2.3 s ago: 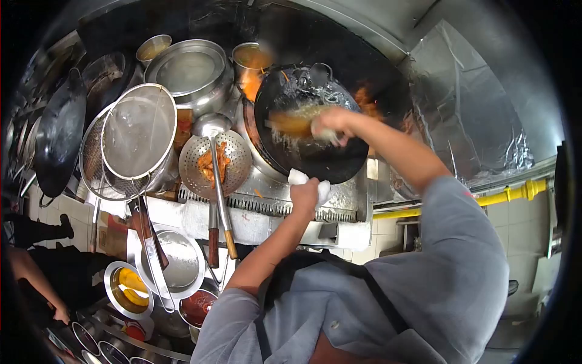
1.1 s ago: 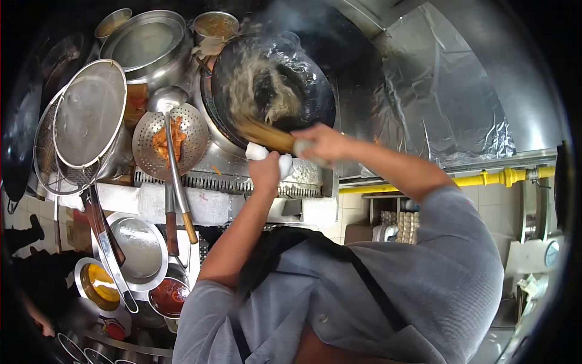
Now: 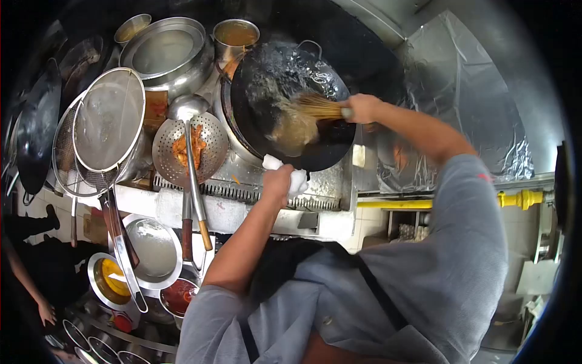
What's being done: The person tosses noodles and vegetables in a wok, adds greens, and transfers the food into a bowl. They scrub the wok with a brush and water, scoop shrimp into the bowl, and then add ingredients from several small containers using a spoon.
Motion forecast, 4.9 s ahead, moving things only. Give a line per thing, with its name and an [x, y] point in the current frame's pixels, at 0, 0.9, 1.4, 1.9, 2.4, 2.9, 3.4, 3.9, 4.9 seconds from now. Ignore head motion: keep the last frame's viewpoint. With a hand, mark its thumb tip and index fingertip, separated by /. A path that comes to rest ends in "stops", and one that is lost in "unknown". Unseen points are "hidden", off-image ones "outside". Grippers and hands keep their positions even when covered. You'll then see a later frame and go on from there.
black wok: [293, 106] [296, 107] [299, 122] [315, 127] [340, 123] [300, 116] [304, 127] [297, 137] [297, 137]
bamboo wok brush: [326, 109] [281, 77] [363, 98] [353, 111] [353, 130] [346, 186] stops
white cloth: [288, 174] [287, 177] [263, 196] [277, 199] [290, 203] [265, 176] [278, 214] [253, 358] outside
left hand: [291, 166]/[294, 170] [291, 163]/[294, 165] [273, 185]/[270, 182] [286, 194]/[282, 193] [302, 209]/[291, 198] [273, 170]/[273, 171] [281, 199]/[277, 201] [247, 360]/[244, 351] outside
right hand: [343, 109]/[335, 102] [309, 101]/[308, 87] [392, 132]/[389, 115] [377, 137]/[377, 135] [370, 158]/[376, 144] [349, 224]/[358, 211] [286, 239]/[285, 232] [248, 267]/[246, 261] outside

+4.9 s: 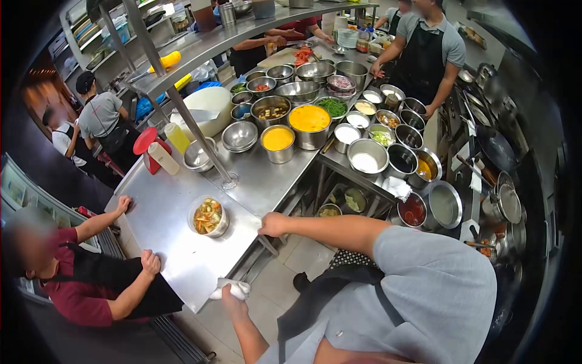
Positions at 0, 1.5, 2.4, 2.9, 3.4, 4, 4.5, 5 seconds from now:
white cloth: [232, 289] [220, 283] [252, 268] [373, 243] [477, 228] [483, 254] [458, 244] [354, 310]
perforated metal skimmer: [486, 248] [486, 248] [486, 248] [486, 248] [486, 248] [501, 243] [475, 226] [326, 211]
long steel ladle: [484, 246] [484, 246] [484, 246] [484, 246] [496, 258] [508, 273] [479, 266] [388, 223]
left hand: [229, 284]/[228, 280] [215, 278]/[214, 274] [249, 262]/[252, 257] [379, 234]/[379, 243] [485, 225]/[479, 229] [489, 254]/[484, 256] [463, 243]/[458, 245] [360, 301]/[353, 296]
right hand: [259, 233]/[271, 231] [219, 213]/[224, 220] [242, 230]/[246, 229] [463, 250]/[452, 254] [490, 259]/[489, 261] [501, 287]/[505, 288] [495, 286]/[488, 283] [435, 235]/[418, 232]

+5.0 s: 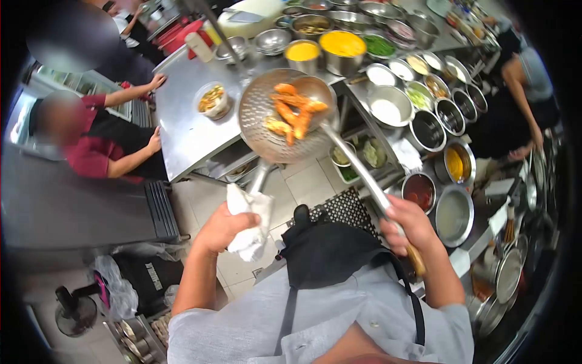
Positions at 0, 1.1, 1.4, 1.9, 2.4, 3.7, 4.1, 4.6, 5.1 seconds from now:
white cloth: [249, 221] [184, 147] [188, 152] [191, 144] [175, 142] [449, 283] [457, 263] [359, 298] [421, 271]
perforated metal skimmer: [287, 116] [165, 87] [172, 86] [169, 83] [154, 86] [461, 297] stops
long steel ladle: [356, 167] [219, 101] [224, 100] [220, 98] [218, 108] [482, 340] [489, 323] outside [475, 355]
left hand: [258, 215]/[260, 209] [183, 141]/[181, 141] [187, 147]/[183, 145] [189, 139]/[186, 139] [173, 137]/[176, 139] [455, 285]/[449, 285] [464, 260]/[459, 263] [369, 297]/[363, 305] [428, 269]/[420, 281]
right hand: [390, 210]/[377, 194] [235, 128]/[241, 117] [235, 127]/[242, 118] [236, 125]/[241, 111] [239, 145]/[246, 129] [475, 338]/[472, 340] [491, 329]/[489, 331] outside [469, 355]/[466, 355]

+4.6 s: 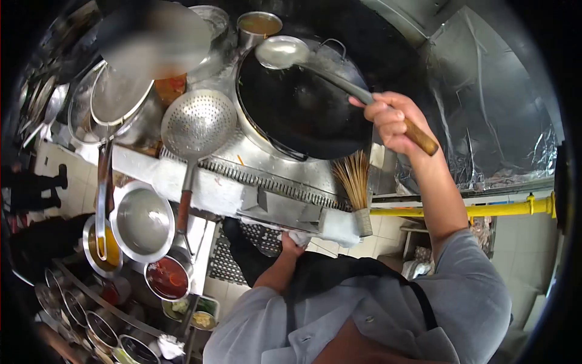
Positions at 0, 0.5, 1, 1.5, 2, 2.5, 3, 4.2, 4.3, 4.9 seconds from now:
bamboo wok brush: [356, 189] [356, 189] [356, 189] [356, 189] [366, 204] [346, 88] [287, 117] [284, 89] [312, 125] [312, 74]
white cloth: [297, 238] [233, 281] [192, 245] [322, 224] [298, 176] [285, 208] [218, 185] [278, 154] [284, 155] [295, 157]
long steel ladle: [341, 85] [270, 26] [235, 38] [333, 129] [328, 140] [291, 134] [192, 126] [197, 139] stops
left hand: [288, 227]/[300, 223] [225, 281]/[240, 257] [193, 242]/[209, 231] [314, 198]/[347, 208] [291, 155]/[321, 164] [293, 202]/[290, 195] [227, 188]/[220, 184] [282, 141]/[286, 145] [289, 143]/[293, 150] [297, 145]/[299, 151]
right hand: [376, 96]/[361, 98] [278, 49]/[281, 53] [248, 30]/[233, 38] [340, 143]/[340, 153] [372, 235]/[368, 229] [371, 114]/[369, 94] [323, 125]/[316, 107] [314, 105]/[311, 99] [346, 127]/[343, 121] [337, 89]/[340, 84]

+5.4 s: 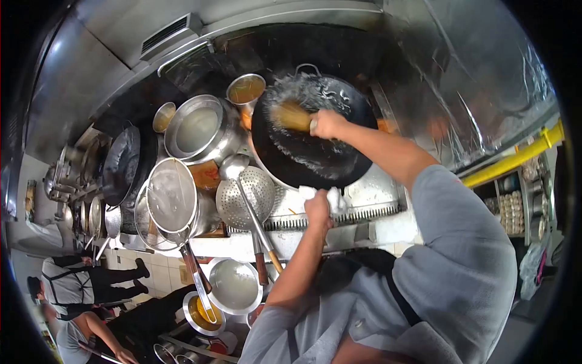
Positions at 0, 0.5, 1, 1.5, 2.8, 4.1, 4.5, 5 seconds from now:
black wok: [315, 131] [318, 128] [310, 148] [319, 143] [318, 144] [318, 135] stops
bamboo wok brush: [296, 119] [293, 132] [386, 107] [377, 120] [392, 193] hidden [391, 196] [391, 196]
white cloth: [326, 198] [322, 198] [291, 219] [291, 217] [310, 208] [258, 284] [270, 290] [272, 286]
long steel ladle: [251, 211] [251, 211] [251, 211] [251, 211] [251, 211] [263, 105] [273, 108] [270, 90]
left hand: [324, 188]/[328, 191] [319, 189]/[324, 192] [291, 211]/[293, 217] [294, 210]/[290, 210] [307, 201]/[311, 202] [262, 275]/[264, 273] [272, 277]/[274, 273] [272, 274]/[271, 269]
right hand: [319, 132]/[319, 126] [314, 148]/[313, 138] [412, 130]/[409, 116] [395, 138]/[397, 126] [385, 228]/[389, 213] [253, 108]/[257, 110] [278, 116]/[282, 121] [281, 103]/[284, 101]

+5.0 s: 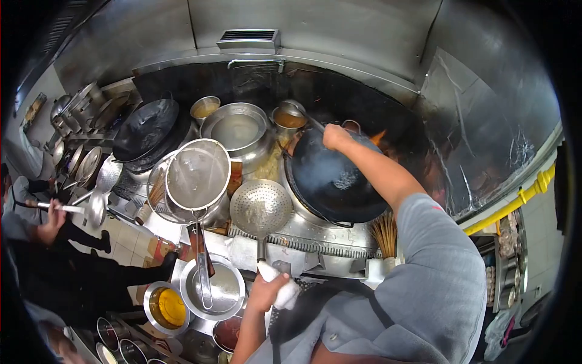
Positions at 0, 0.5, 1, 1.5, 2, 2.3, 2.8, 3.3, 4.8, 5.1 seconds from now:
white cloth: [280, 287] [277, 291] [293, 284] [272, 295] [275, 291] [290, 289] [298, 293] [311, 285] [247, 289] [268, 272]
long steel ladle: [316, 125] [315, 134] [326, 135] [251, 131] [287, 134] [329, 117] [377, 110] [437, 147] [243, 141] [267, 142]
left hand: [285, 274]/[282, 271] [280, 278]/[280, 279] [300, 272]/[297, 273] [276, 282]/[274, 280] [279, 278]/[275, 273] [293, 272]/[289, 270] [302, 276]/[299, 274] [319, 271]/[314, 267] [231, 273]/[252, 267] [262, 255]/[272, 258]
right hand: [328, 137]/[329, 136] [322, 136]/[323, 140] [342, 152]/[342, 152] [267, 139]/[265, 137] [302, 132]/[298, 139] [338, 113]/[331, 121] [385, 105]/[372, 111] [448, 146]/[433, 150] [253, 142]/[255, 142] [288, 139]/[280, 146]

